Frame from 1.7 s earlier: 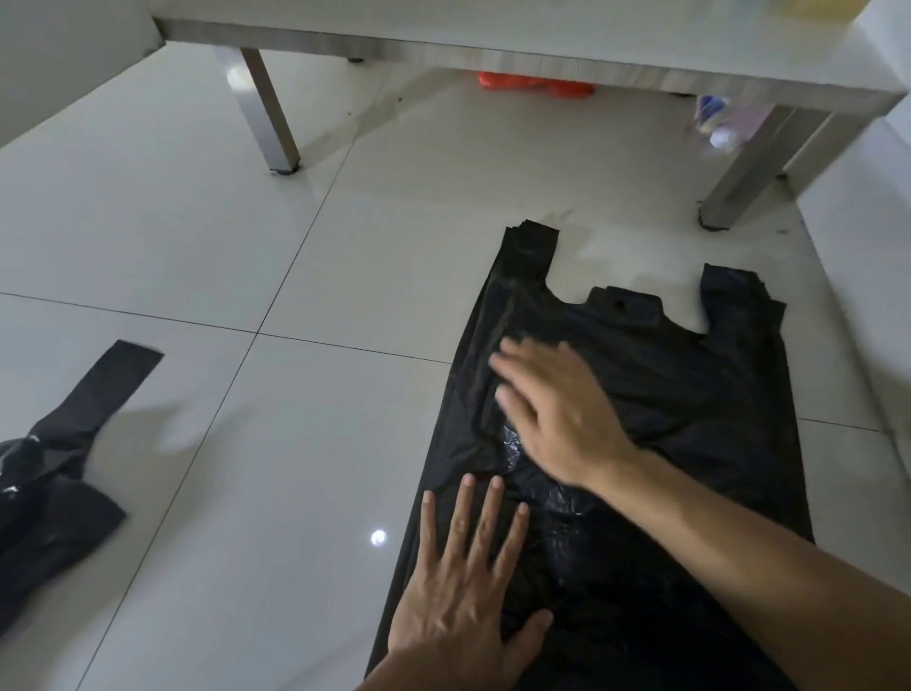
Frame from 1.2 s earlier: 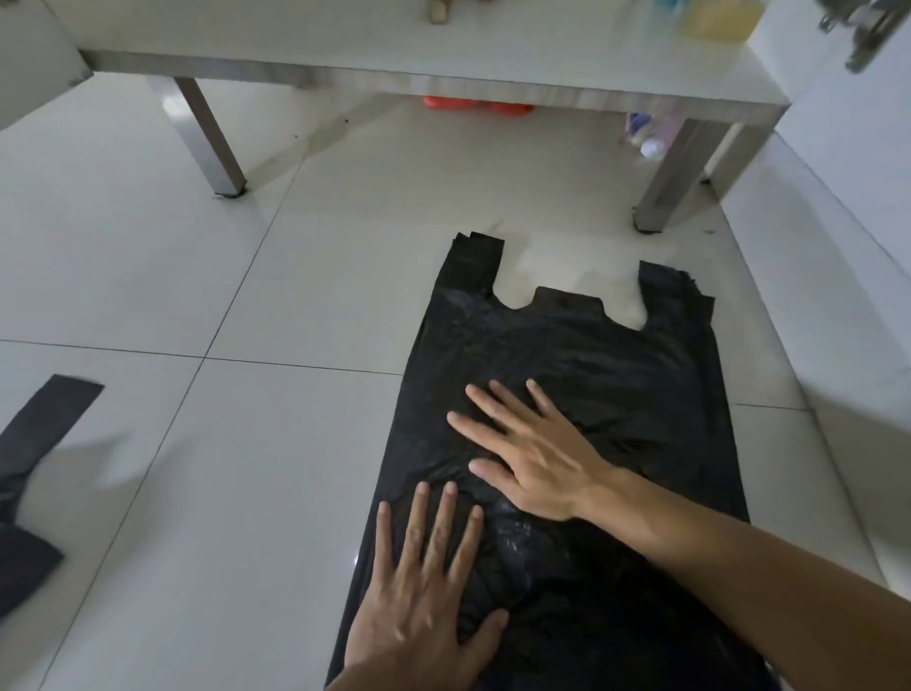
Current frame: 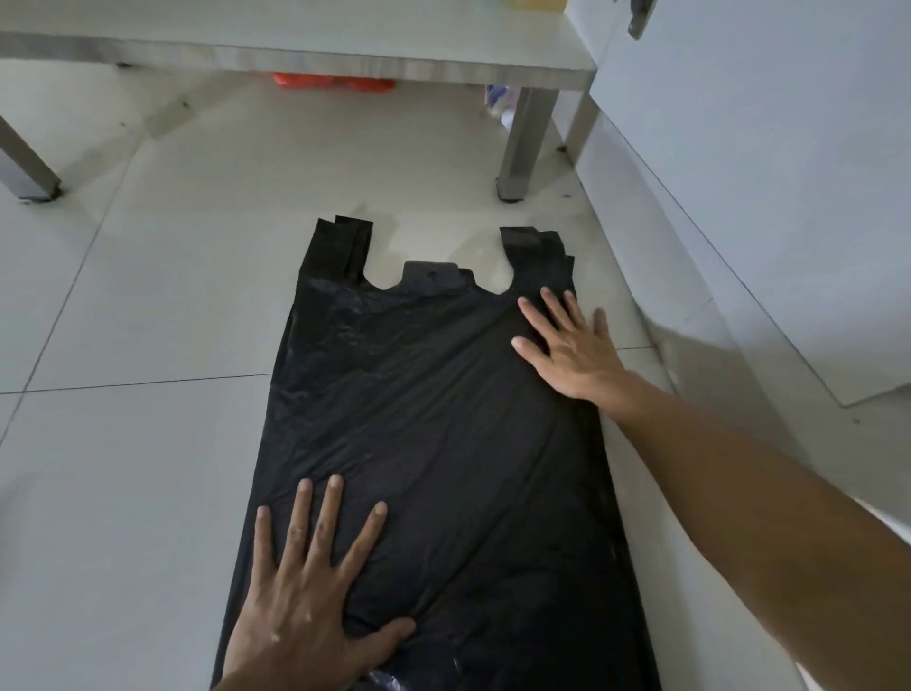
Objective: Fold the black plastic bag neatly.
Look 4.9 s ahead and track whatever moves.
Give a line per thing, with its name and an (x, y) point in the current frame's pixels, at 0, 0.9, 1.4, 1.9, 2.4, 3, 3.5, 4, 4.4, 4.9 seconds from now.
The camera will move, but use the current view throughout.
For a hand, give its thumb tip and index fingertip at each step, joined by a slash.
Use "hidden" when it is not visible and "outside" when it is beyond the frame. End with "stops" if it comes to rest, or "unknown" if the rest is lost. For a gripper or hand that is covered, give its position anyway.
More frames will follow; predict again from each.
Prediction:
left hand: (409, 639)/(377, 513) (400, 611)/(377, 513) outside/(389, 585) outside/(323, 585) outside outside outside outside outside unknown
right hand: (519, 336)/(529, 297) (478, 619)/(495, 529) (477, 690)/(493, 590) (524, 683)/(551, 574) (210, 525)/(290, 426) outside outside unknown

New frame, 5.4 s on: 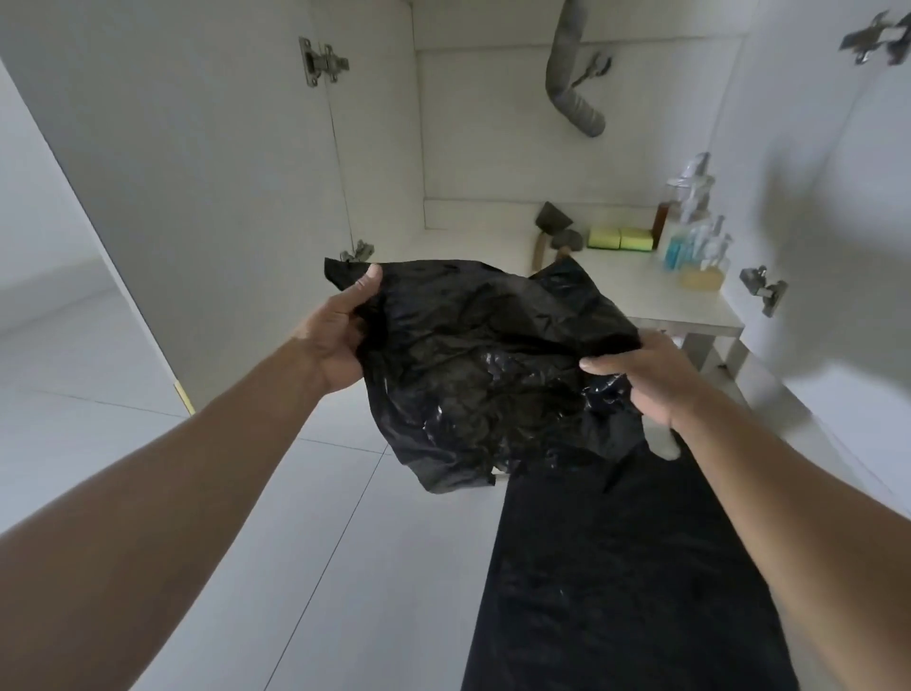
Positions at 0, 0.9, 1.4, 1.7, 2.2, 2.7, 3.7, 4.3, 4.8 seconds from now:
crinkled black plastic bag: (484, 370) (575, 388) (600, 399) (586, 404) (637, 269) (664, 397) (614, 565) (617, 565) (619, 590)
left hand: (392, 275)/(410, 293) (528, 253)/(532, 252) (513, 352)/(498, 333) (540, 261)/(536, 251) (555, 128)/(569, 112) (540, 448)/(547, 443) (507, 627)/(526, 620) (504, 636)/(513, 633) (561, 652)/(528, 656)
right hand: (574, 365)/(575, 342) (635, 297)/(686, 169) (625, 259)/(635, 279) (616, 329)/(628, 322) outside/(876, 140) (859, 473)/(812, 440) outside outside outside

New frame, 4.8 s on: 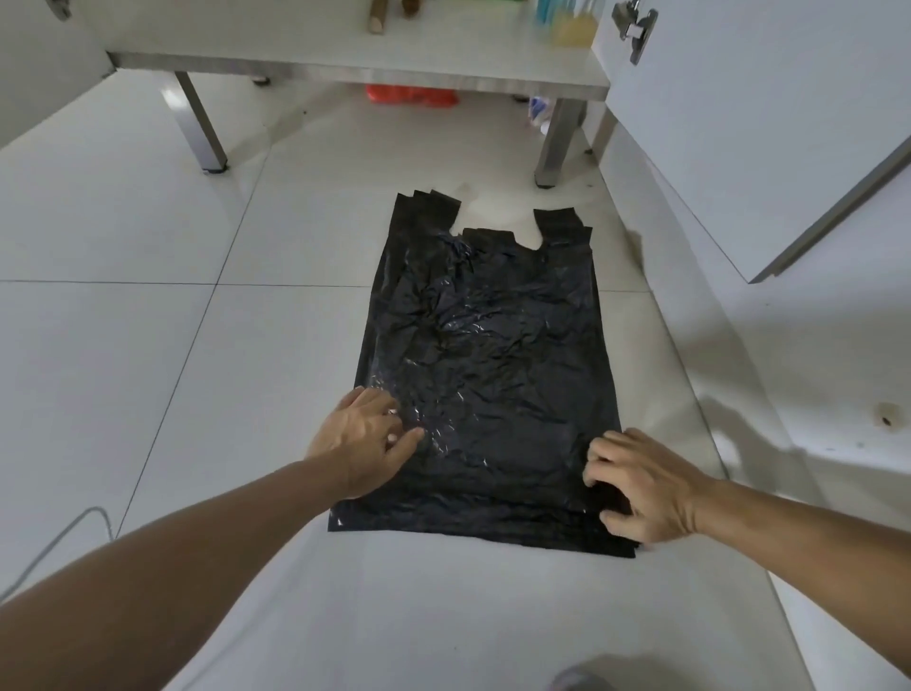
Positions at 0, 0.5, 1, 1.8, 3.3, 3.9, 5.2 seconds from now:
left hand: (421, 428)/(396, 440) (433, 511)/(423, 425) (407, 503)/(433, 464) (473, 437)/(460, 391) (479, 300)/(475, 265) (432, 238)/(393, 221) (478, 300)/(456, 265)
right hand: (601, 515)/(600, 490) (559, 523)/(550, 473) (560, 513)/(562, 511) (520, 424)/(516, 389) (535, 316)/(550, 288) (534, 316)/(549, 285) (478, 259)/(469, 238)

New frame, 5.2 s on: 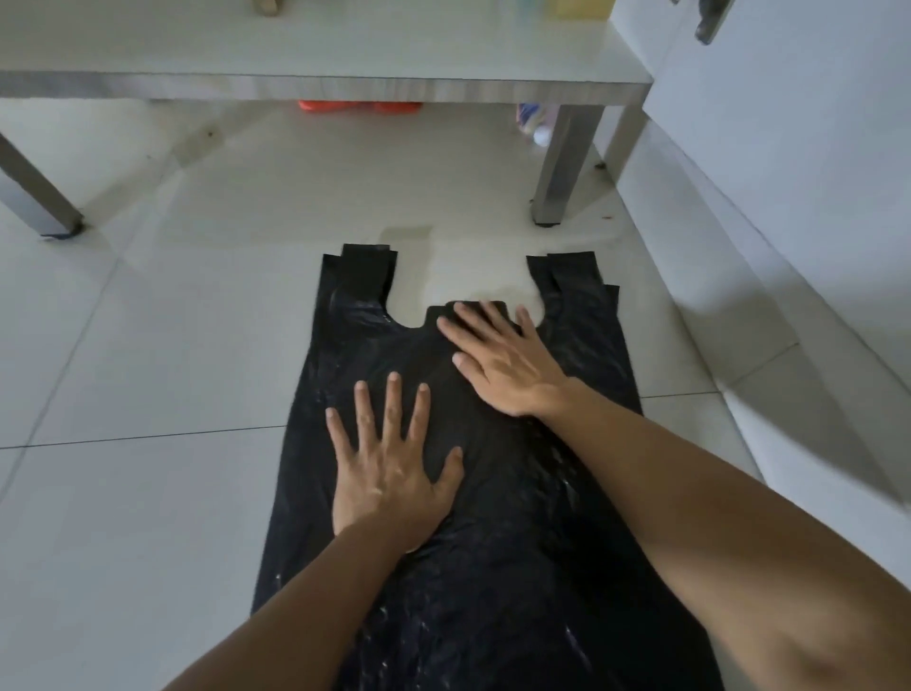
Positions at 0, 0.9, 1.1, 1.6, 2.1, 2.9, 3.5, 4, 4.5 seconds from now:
stack of flat black plastic bags: hidden hidden hidden hidden hidden hidden (489, 682) (487, 613) (486, 551)
crinkled black plastic bag: (477, 506) (477, 506) (477, 506) (477, 506) (477, 506) (477, 506) (480, 532) (471, 528) (474, 509)
left hand: (459, 443)/(420, 378) (448, 442)/(421, 374) (473, 530)/(466, 456) (465, 676)/(449, 571) outside/(356, 601) outside outside/(236, 671) (330, 490)/(309, 448) (321, 372)/(297, 372)
right hand: (457, 355)/(441, 319) (516, 473)/(533, 408) (497, 500)/(502, 437) (518, 607)/(523, 526) (582, 677)/(598, 574) outside (663, 642)/(687, 664) (627, 456)/(635, 473) (606, 337)/(615, 346)

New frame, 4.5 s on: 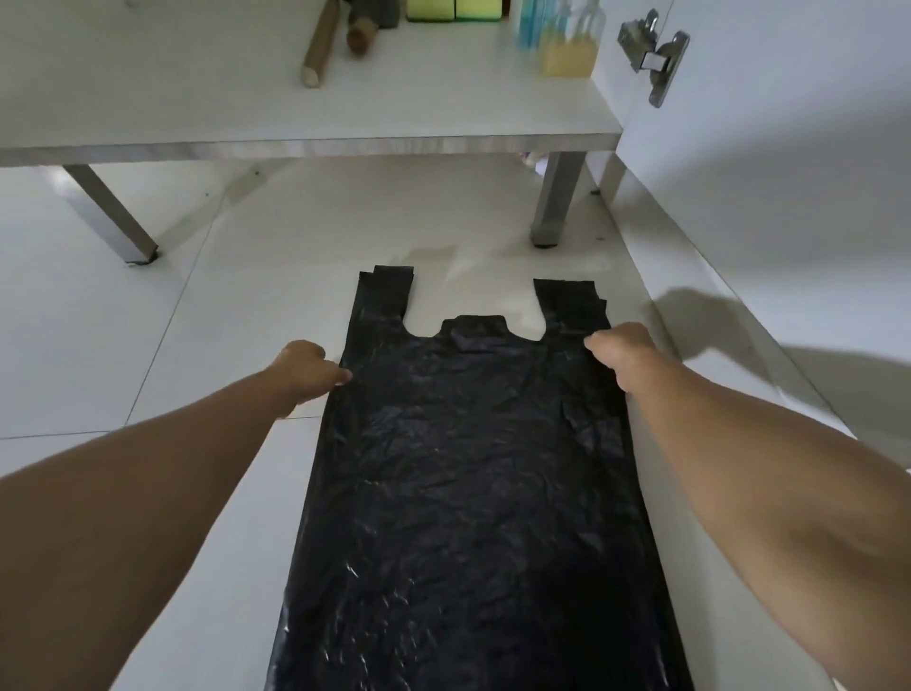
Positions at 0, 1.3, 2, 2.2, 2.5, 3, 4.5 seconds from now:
stack of flat black plastic bags: (484, 520) (488, 485) (485, 480) (485, 481) (479, 477) (476, 523) (478, 543)
crinkled black plastic bag: (480, 499) (490, 481) (489, 476) (488, 477) (480, 472) (477, 510) (480, 527)
left hand: (349, 370)/(330, 371) (412, 332)/(384, 319) (397, 307)/(384, 300) (391, 302)/(383, 295) (385, 295)/(383, 279) (352, 386)/(368, 341) (390, 381)/(341, 380)
right hand: (588, 343)/(598, 351) (578, 333)/(588, 343) (579, 331)/(588, 342) (574, 335)/(587, 342) (579, 329)/(578, 330) (608, 406)/(590, 385) (569, 381)/(585, 388)

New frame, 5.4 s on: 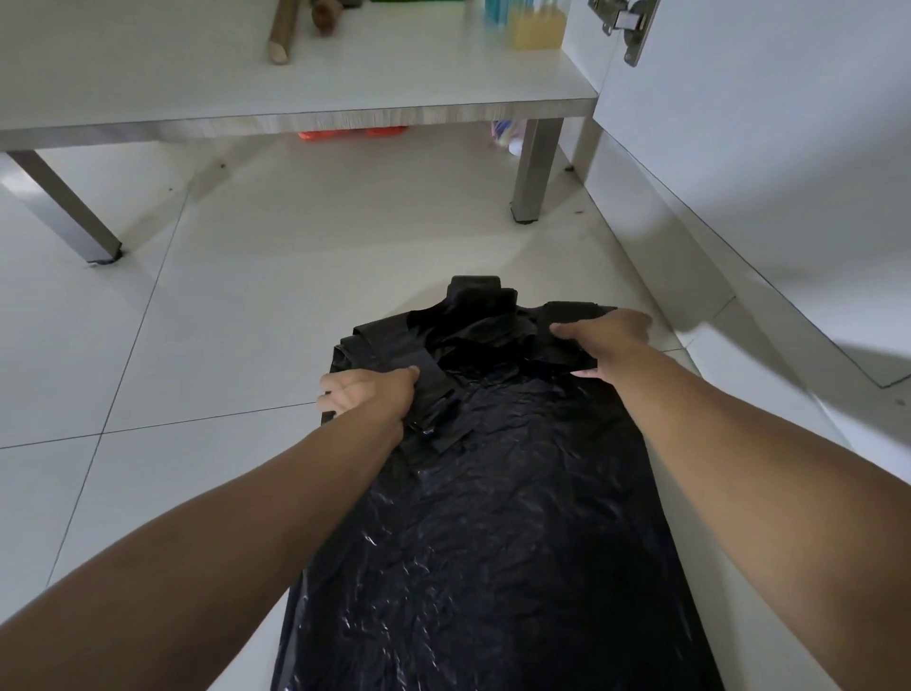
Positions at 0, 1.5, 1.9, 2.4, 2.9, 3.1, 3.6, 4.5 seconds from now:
stack of flat black plastic bags: (498, 513) (488, 553) (494, 552) (499, 552) stops
crinkled black plastic bag: (494, 506) (483, 545) (486, 544) (493, 543) stops
left hand: (415, 362)/(346, 386) (335, 428)/(318, 401) (383, 409)/(363, 397) (388, 369)/(347, 362) (404, 359)/(373, 347) (451, 369)/(409, 304) (392, 416)/(411, 338) (407, 374)/(401, 344)
right hand: (543, 329)/(588, 318) (595, 437)/(604, 426) (587, 383)/(608, 372) (557, 372)/(576, 339) (583, 348)/(597, 334) (551, 336)/(580, 296) (583, 390)/(573, 347) (602, 357)/(612, 339)

